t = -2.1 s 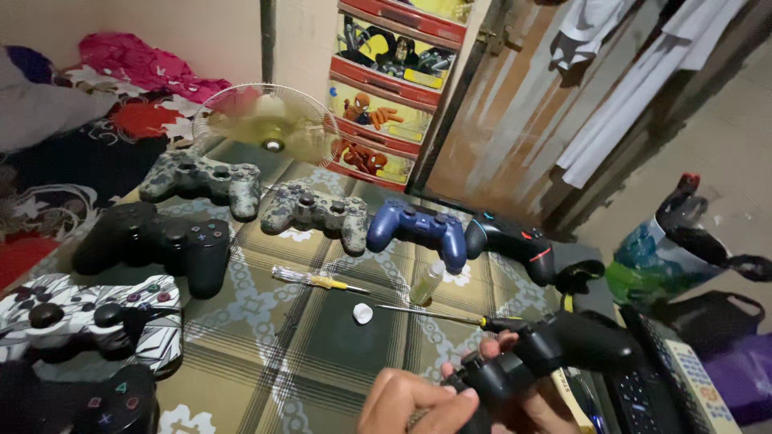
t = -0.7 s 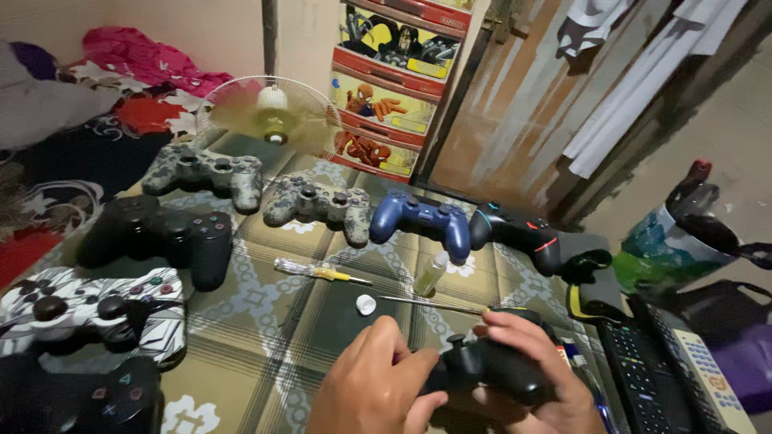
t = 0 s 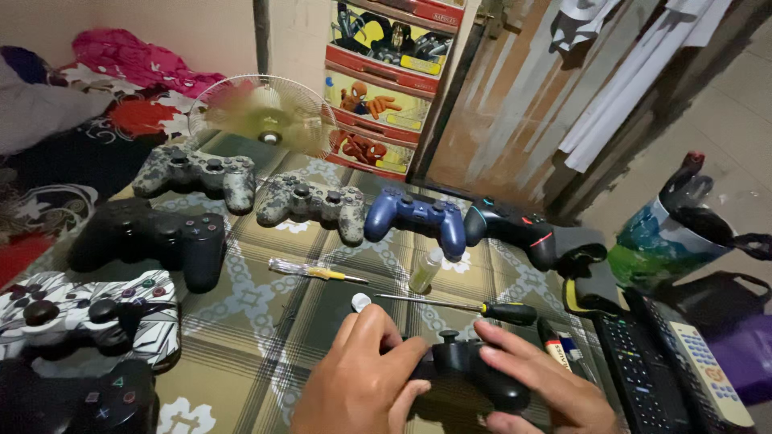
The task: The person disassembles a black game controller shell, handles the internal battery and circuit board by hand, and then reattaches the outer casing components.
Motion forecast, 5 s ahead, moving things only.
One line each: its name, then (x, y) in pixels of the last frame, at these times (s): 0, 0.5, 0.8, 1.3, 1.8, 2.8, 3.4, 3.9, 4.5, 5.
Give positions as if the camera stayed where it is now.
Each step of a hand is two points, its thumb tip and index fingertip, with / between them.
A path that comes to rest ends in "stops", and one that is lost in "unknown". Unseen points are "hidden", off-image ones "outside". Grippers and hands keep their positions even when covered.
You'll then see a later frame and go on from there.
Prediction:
black game controller: (458, 364) (451, 367) (442, 359) (446, 359) (449, 369) (445, 378) (440, 374) (433, 365) (414, 359) (415, 358)
left hand: (419, 396)/(425, 349) (421, 390)/(425, 353) (430, 384)/(430, 324) (426, 375)/(428, 325) (426, 385)/(438, 342) (449, 400)/(442, 355) (419, 379)/(425, 346) (431, 371)/(413, 297) (398, 360)/(396, 305) (413, 385)/(405, 312)
right hand: (491, 413)/(493, 342) (460, 401)/(463, 365) (474, 383)/(470, 338) (480, 385)/(487, 343) (458, 392)/(478, 352) (456, 397)/(469, 358) (444, 391)/(468, 350) (447, 385)/(469, 349) (441, 376)/(454, 354) (438, 386)/(450, 358)

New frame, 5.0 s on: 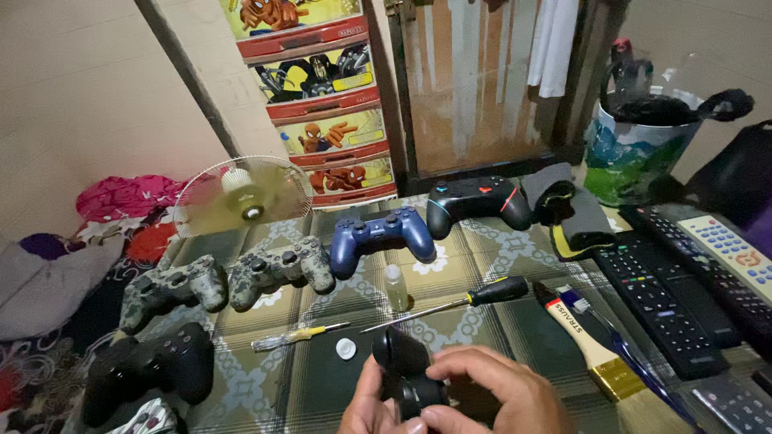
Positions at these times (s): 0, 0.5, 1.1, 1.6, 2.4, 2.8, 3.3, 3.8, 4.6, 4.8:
black game controller: (410, 386) (409, 385) (405, 385) (407, 386) (409, 386) (405, 386) (408, 383) (413, 384) (431, 392) (437, 390)
left hand: (421, 413)/(397, 337) (419, 413)/(394, 337) (421, 414)/(399, 336) (424, 419)/(403, 338) (418, 422)/(401, 340) (405, 420)/(403, 333) (411, 423)/(406, 332) (417, 423)/(409, 332) (436, 421)/(388, 326) (426, 413)/(392, 337)
right hand: (432, 412)/(436, 376) (431, 411)/(428, 370) (436, 405)/(420, 384) (441, 400)/(424, 383) (433, 405)/(431, 386) (433, 401)/(435, 381) (440, 413)/(422, 394) (440, 403)/(422, 385) (442, 387)/(448, 344) (453, 384)/(444, 344)

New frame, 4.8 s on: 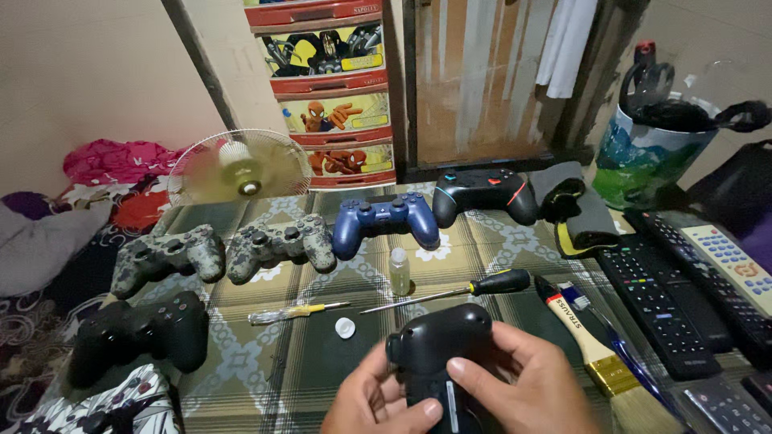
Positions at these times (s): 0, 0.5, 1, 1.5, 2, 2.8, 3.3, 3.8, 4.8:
black game controller: (439, 374) (414, 376) (426, 368) (437, 364) (429, 364) (405, 373) (391, 362) (402, 348) (427, 380)
left hand: (429, 395)/(396, 320) (410, 398)/(412, 336) (434, 405)/(402, 323) (418, 400)/(409, 325) (432, 406)/(399, 315) (409, 388)/(380, 309) (375, 370)/(349, 303) (378, 359)/(340, 308) (414, 403)/(418, 362)
right hand: (457, 368)/(448, 329) (461, 368)/(443, 343) (452, 378)/(450, 359) (460, 359)/(428, 337) (469, 356)/(464, 345) (470, 348)/(452, 311) (443, 403)/(424, 355) (423, 428)/(432, 345) (461, 400)/(444, 370)

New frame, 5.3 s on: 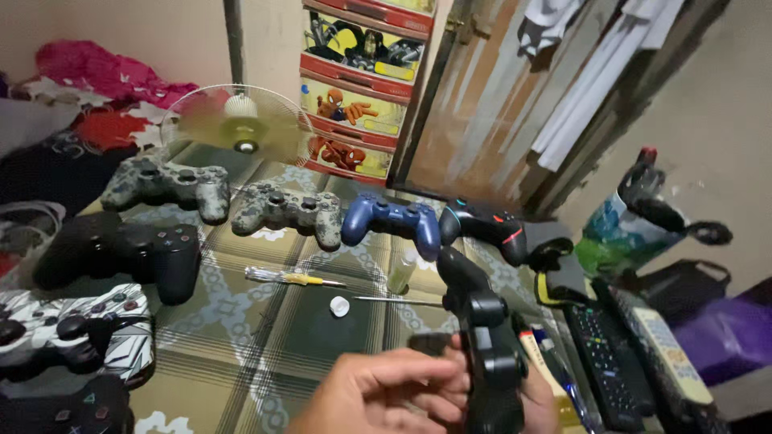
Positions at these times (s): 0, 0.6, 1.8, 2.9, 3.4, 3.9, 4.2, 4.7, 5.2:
black game controller: (489, 350) (471, 335) (456, 359) (443, 329) (457, 382) (453, 391) (445, 378) (458, 359) (456, 366)
left hand: (427, 413)/(452, 370) (437, 410)/(452, 389) (437, 403)/(441, 338) (412, 375)/(425, 312) (416, 408)/(427, 345) (423, 422)/(428, 366) (399, 364)/(401, 334) (397, 342)/(386, 380) (420, 400)/(431, 328)
right hand: (509, 349)/(456, 339) (480, 352)/(451, 335) (493, 342)/(466, 340) (486, 340)/(471, 353) (466, 415)/(484, 363) (457, 424)/(464, 376) (459, 384)/(460, 350) (475, 351)/(471, 337) (478, 352)/(459, 361)

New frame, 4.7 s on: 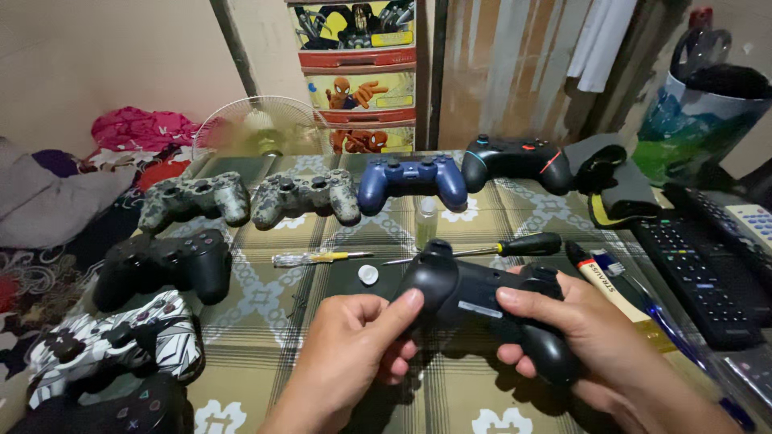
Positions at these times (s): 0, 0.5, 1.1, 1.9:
black game controller: (485, 304) (481, 309) (475, 320) (419, 321)
left hand: (412, 297)/(411, 339) (439, 348)/(433, 269) (445, 349)/(432, 307) (442, 327)/(432, 297)
right hand: (503, 291)/(500, 280) (508, 293)/(492, 308) (521, 295)/(497, 314) (443, 357)/(447, 306)

